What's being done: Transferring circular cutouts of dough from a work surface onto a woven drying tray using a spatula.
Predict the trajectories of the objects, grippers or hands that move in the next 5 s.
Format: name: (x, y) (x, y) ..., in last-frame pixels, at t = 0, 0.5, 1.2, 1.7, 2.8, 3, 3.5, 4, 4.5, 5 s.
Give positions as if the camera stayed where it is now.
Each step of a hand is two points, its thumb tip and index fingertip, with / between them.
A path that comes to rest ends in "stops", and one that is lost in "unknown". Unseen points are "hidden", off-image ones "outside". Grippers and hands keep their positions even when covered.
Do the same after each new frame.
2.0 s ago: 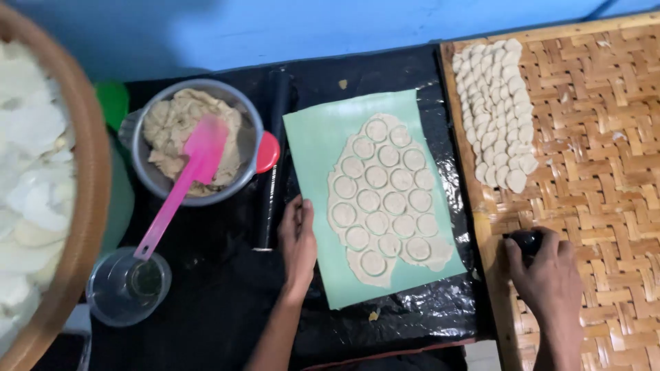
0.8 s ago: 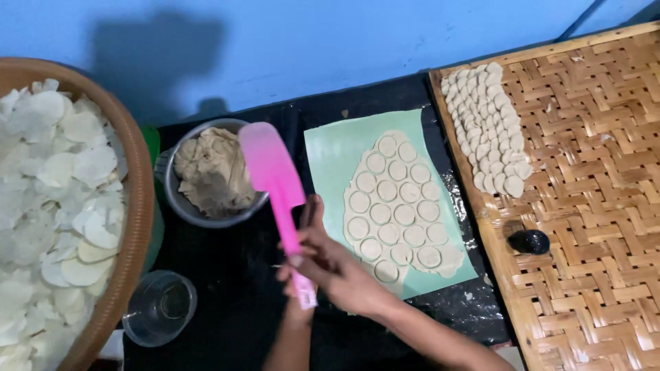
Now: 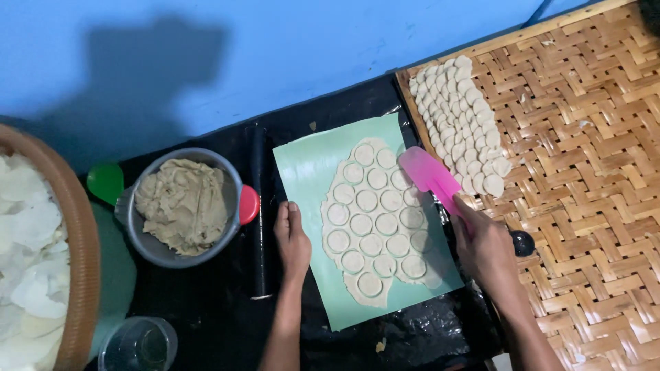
pink spatula: (441, 185) (435, 186) (449, 162) (511, 86) (480, 137) (453, 180) (460, 198) (448, 199) (486, 152) (515, 93)
round dough cutout: (387, 159) (387, 159) (414, 127) (481, 56) (487, 60) stops
round dough cutout: (401, 179) (401, 179) (401, 179) (401, 179) (401, 179) (401, 179) (401, 179) (403, 177) (451, 118) (487, 64)
right hand: (456, 218)/(457, 198) (448, 214)/(448, 197) (469, 201)/(459, 190) (520, 118)/(525, 110) (494, 172)/(499, 150) (472, 212)/(475, 190) (475, 234)/(477, 212) (470, 230)/(471, 214) (502, 193)/(499, 181) (524, 122)/(529, 114)

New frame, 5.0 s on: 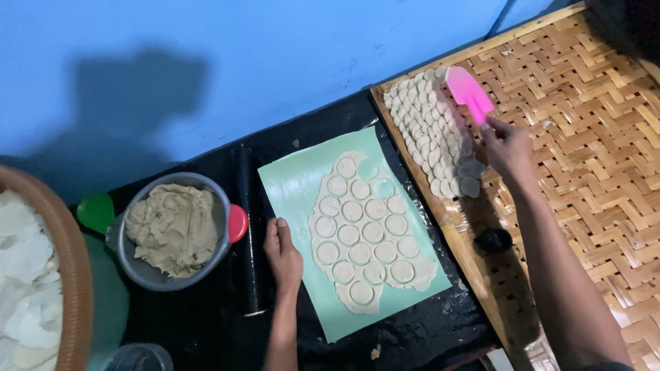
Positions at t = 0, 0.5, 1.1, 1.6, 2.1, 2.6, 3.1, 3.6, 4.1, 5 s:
pink spatula: (474, 101) (481, 104) (433, 160) (402, 179) (399, 179) (394, 179) (400, 169) (481, 114) (475, 111) (413, 178)
round dough cutout: (345, 167) (345, 167) (345, 167) (345, 167) (345, 167) (352, 161) (364, 147) (453, 87) (443, 87) (445, 91)
left hand: (281, 221)/(289, 232) (282, 220)/(288, 232) (280, 209)/(288, 220) (285, 205)/(290, 207) (285, 206)/(291, 207) (286, 205)/(291, 206) (287, 205)/(292, 207) (288, 203)/(291, 205) (286, 204)/(292, 208) (277, 204)/(285, 207)
right hand: (484, 126)/(489, 118) (486, 128)/(492, 118) (451, 190)/(452, 171) (417, 210)/(416, 189) (417, 208)/(414, 190) (412, 206)/(414, 194) (425, 200)/(416, 192) (492, 146)/(490, 138) (487, 140)/(486, 134) (435, 209)/(433, 187)

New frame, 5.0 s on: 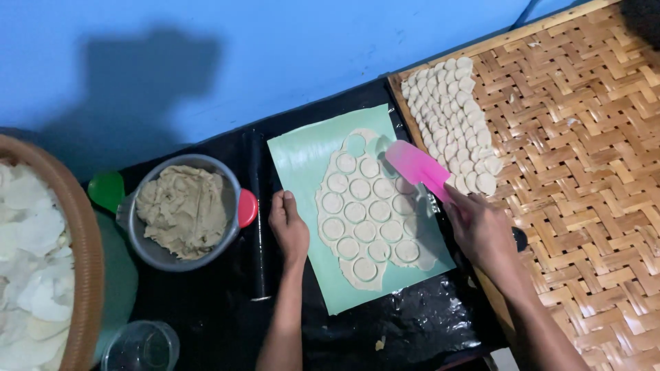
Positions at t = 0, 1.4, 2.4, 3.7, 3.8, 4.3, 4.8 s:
pink spatula: (428, 174) (407, 183) (504, 114) (397, 175) (396, 175) (389, 179) (429, 153)
round dough cutout: (369, 167) (366, 162) (472, 89) (464, 83) stops
round dough cutout: (346, 163) (346, 163) (346, 163) (346, 163) (346, 163) (348, 162) (392, 124)
right hand: (449, 207)/(448, 185) (433, 214)/(427, 205) (516, 147)/(517, 139) (415, 205)/(412, 185) (414, 206)/(411, 185) (411, 207)/(410, 193) (454, 192)/(447, 181)

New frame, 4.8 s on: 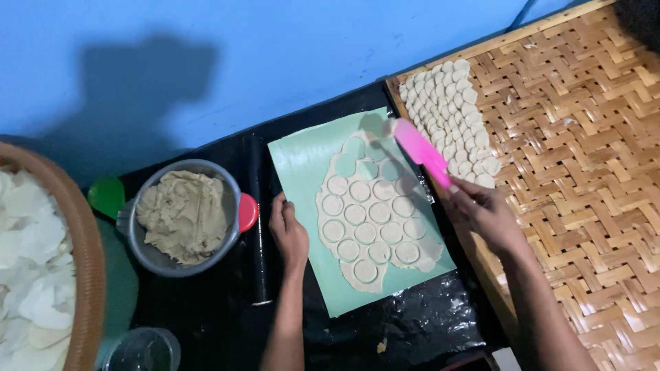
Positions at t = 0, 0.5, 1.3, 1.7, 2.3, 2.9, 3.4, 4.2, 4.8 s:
pink spatula: (427, 156) (513, 122) (521, 125) (447, 194) (447, 209) (437, 206) (521, 137) (529, 139) (424, 189)
round dough cutout: (390, 128) (478, 94) (467, 93) (467, 93) (467, 93) (467, 93) hidden hidden hidden
round dough cutout: (403, 206) (403, 206) (403, 206) (403, 206) (403, 206) (393, 186) (492, 107) (477, 114) (477, 114)
left hand: (289, 204)/(294, 192) (289, 204)/(294, 192) (288, 205)/(293, 192) (281, 205)/(280, 191) (279, 204)/(279, 190) (279, 204)/(280, 189) (282, 204)/(283, 190) (284, 204)/(283, 191) (296, 200)/(287, 178)
right hand: (452, 194)/(445, 183) (524, 156)/(525, 147) (524, 162)/(531, 142) (469, 227)/(469, 205) (470, 243)/(468, 221) (474, 241)/(465, 225) (530, 173)/(534, 163) (533, 171)/(540, 155) (444, 221)/(443, 200)

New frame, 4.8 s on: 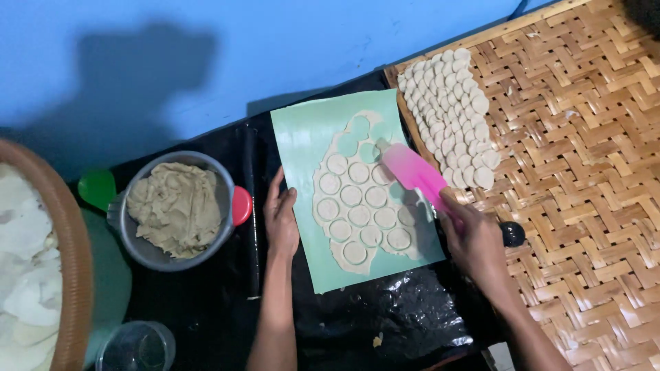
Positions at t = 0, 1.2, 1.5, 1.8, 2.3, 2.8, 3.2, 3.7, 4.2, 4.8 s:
pink spatula: (426, 180) (407, 188) (405, 187) (403, 187) (396, 189) (497, 154) (532, 138) (536, 144) (482, 170) (452, 185)
round dough cutout: (358, 172) (358, 172) (358, 172) (357, 173) (355, 172) (457, 118) (497, 106) (492, 110) stops
right hand: (445, 214)/(445, 192) (426, 219)/(424, 198) (426, 220)/(423, 198) (424, 221)/(421, 198) (423, 220)/(420, 207) (509, 197)/(509, 184) (543, 176)/(548, 167) (542, 178)/(550, 159) (499, 211)/(505, 187) (466, 220)/(470, 200)

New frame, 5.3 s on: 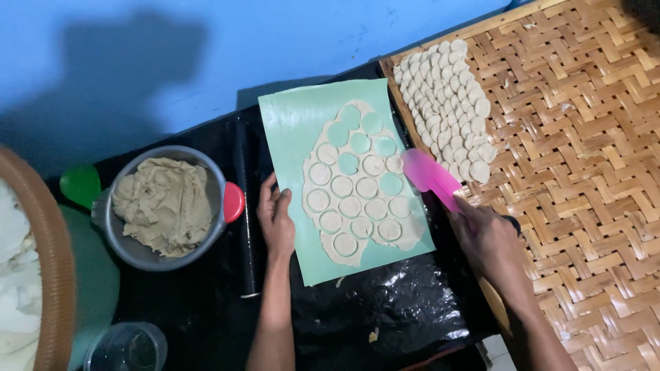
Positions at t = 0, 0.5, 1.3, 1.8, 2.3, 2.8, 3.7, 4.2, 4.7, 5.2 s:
pink spatula: (440, 182) (438, 178) (522, 146) (538, 148) (442, 194) (448, 209) (439, 211) (534, 163) (533, 165) (492, 180)
green mat with rolled dough sheet: (346, 180) (346, 180) (346, 180) (348, 177) (340, 173) (336, 172) (335, 174) (338, 174) (338, 175) (346, 170)
round dough cutout: (395, 164) (395, 155) (489, 114) (484, 118) (484, 118) (484, 118) (484, 118) (484, 118) hidden hidden
round dough cutout: (399, 207) (399, 207) (399, 207) (399, 207) (399, 207) (399, 207) (395, 189) (503, 126) (492, 132) (487, 129)
right hand: (455, 215)/(457, 197) (462, 213)/(457, 201) (534, 183)/(536, 172) (539, 185)/(549, 168) (470, 230)/(469, 206) (470, 243)/(468, 221) (475, 248)/(465, 236) (543, 206)/(547, 194) (540, 202)/(549, 190) (505, 217)/(511, 196)

